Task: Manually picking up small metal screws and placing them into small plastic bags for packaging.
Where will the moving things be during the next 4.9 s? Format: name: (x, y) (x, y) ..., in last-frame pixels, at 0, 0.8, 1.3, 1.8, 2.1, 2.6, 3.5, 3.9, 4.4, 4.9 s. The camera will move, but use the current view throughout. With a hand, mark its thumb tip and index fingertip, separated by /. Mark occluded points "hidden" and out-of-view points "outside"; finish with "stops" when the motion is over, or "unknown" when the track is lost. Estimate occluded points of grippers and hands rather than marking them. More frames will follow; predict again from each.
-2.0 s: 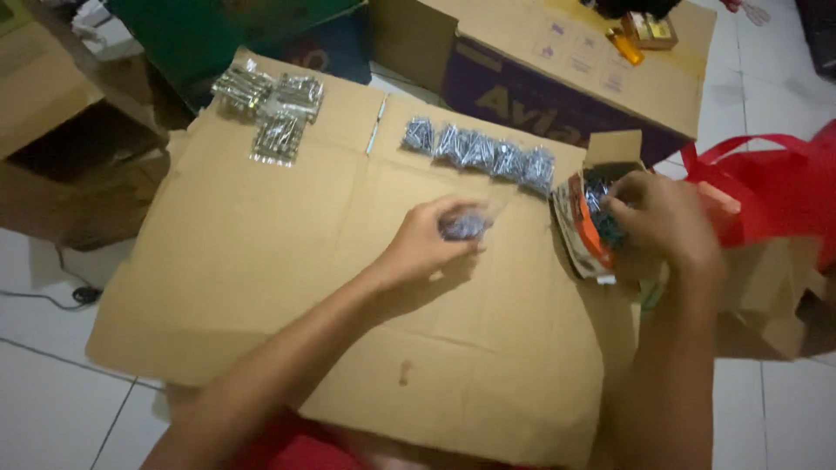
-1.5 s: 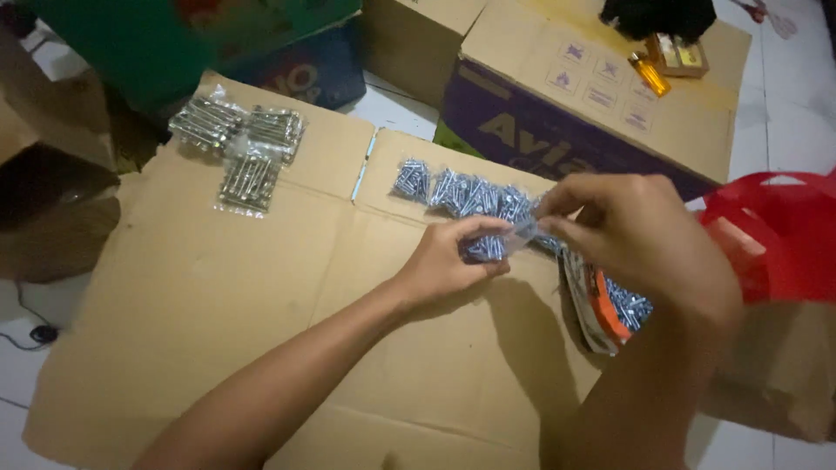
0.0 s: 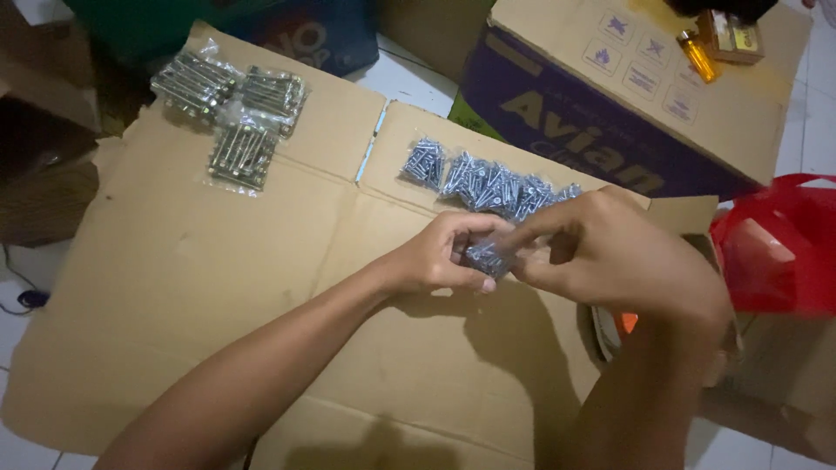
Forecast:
small clear plastic bag of screws: (487, 257) (486, 249) (493, 261) (492, 254) (488, 251) (488, 249) (488, 241) stops
left hand: (485, 289)/(518, 251) (483, 271)/(512, 249) (491, 283)/(524, 255) (508, 279)/(535, 239) (519, 276)/(529, 229) (510, 273)/(524, 222) (508, 258)/(516, 219) (513, 259)/(520, 220) (517, 260)/(517, 221) (511, 265)/(518, 232)
right hand: (536, 279)/(509, 260) (509, 256)/(504, 261) (528, 261)/(506, 248) (521, 268)/(514, 266) (516, 274)/(507, 267) (512, 265)/(510, 266) (518, 254)/(508, 247) (528, 254)/(506, 239) (518, 254)/(504, 243) (532, 253)/(503, 236)

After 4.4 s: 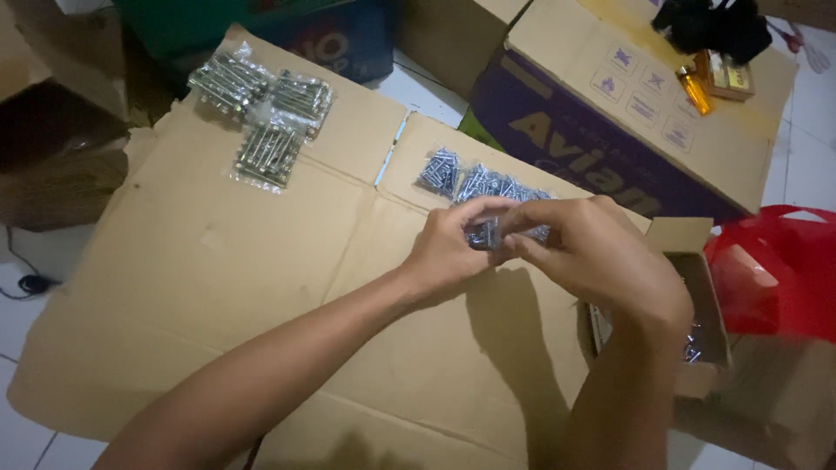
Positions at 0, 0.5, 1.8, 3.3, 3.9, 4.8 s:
small clear plastic bag of screws: (485, 234) (488, 235) (492, 235) (499, 234) (499, 227) (504, 242)
left hand: (520, 257)/(518, 211) (513, 262)/(519, 223) (510, 267)/(520, 223) (507, 259)/(522, 218) (514, 256)/(525, 216) (516, 267)/(534, 229)
right hand: (521, 251)/(505, 238) (536, 250)/(503, 230) (517, 266)/(509, 226) (553, 247)/(533, 231) (653, 287)/(637, 273) (617, 239)/(619, 221)

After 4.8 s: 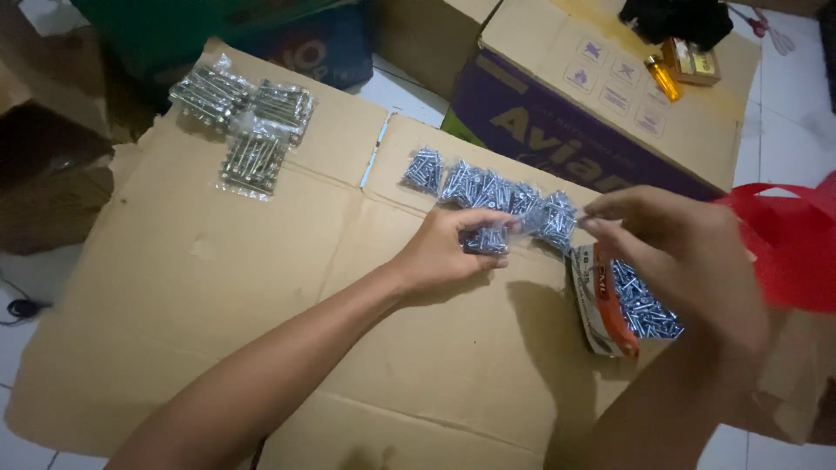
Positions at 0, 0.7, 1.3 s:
right hand: (596, 230)/(597, 213) (555, 253)/(534, 232) (535, 274)/(504, 254)

